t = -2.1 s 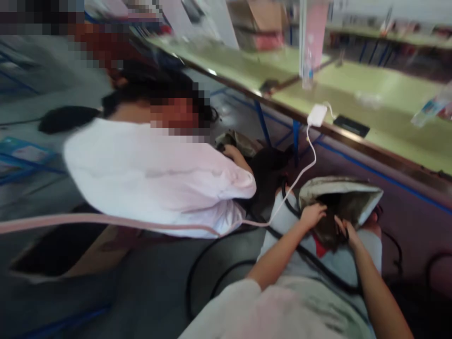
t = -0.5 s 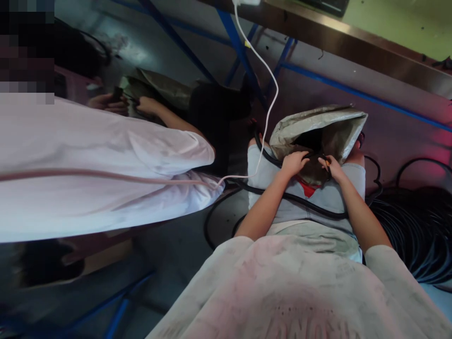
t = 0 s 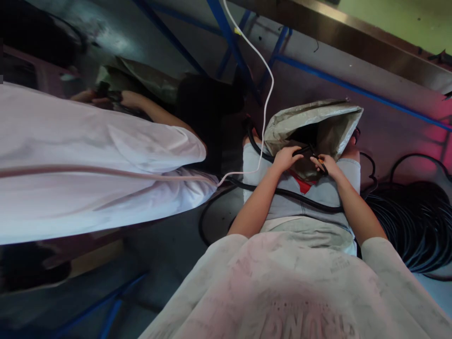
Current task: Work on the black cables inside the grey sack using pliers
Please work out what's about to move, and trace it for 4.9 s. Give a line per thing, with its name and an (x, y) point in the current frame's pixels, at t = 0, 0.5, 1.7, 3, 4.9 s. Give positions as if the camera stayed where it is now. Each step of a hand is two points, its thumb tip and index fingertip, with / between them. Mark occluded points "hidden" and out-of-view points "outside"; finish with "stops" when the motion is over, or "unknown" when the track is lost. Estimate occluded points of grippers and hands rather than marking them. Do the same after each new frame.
orange-handled pliers: (318, 162) (318, 162) (315, 163) hidden (325, 157)
thick black cable: (277, 159) (275, 160) (275, 157) (278, 158) (270, 152)
left hand: (303, 156)/(302, 149) (301, 156)/(301, 150) (298, 152)/(294, 150) (295, 164)/(295, 155) (313, 159)/(300, 151)

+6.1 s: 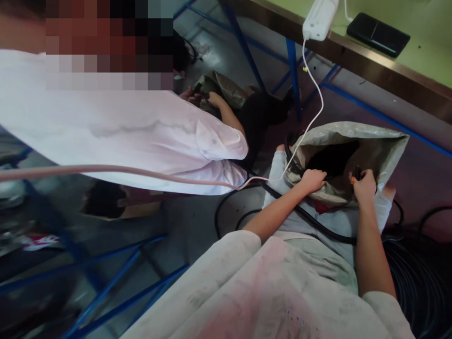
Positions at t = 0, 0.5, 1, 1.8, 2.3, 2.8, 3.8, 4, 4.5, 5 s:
orange-handled pliers: (355, 174) (343, 184) (335, 184) (335, 184) (334, 185) stops
grey woven sack: (346, 160) (342, 169) stops
left hand: (327, 181)/(325, 178) (325, 170)/(327, 161) (324, 171)/(321, 169) (323, 166)/(322, 166) (324, 172)/(321, 170) (320, 176)/(319, 172) (318, 171)/(317, 168) stops
right hand: (350, 174)/(357, 175) (335, 179)/(344, 187) (330, 182)/(338, 186) (328, 184)/(336, 187) (328, 185)/(335, 187) unknown

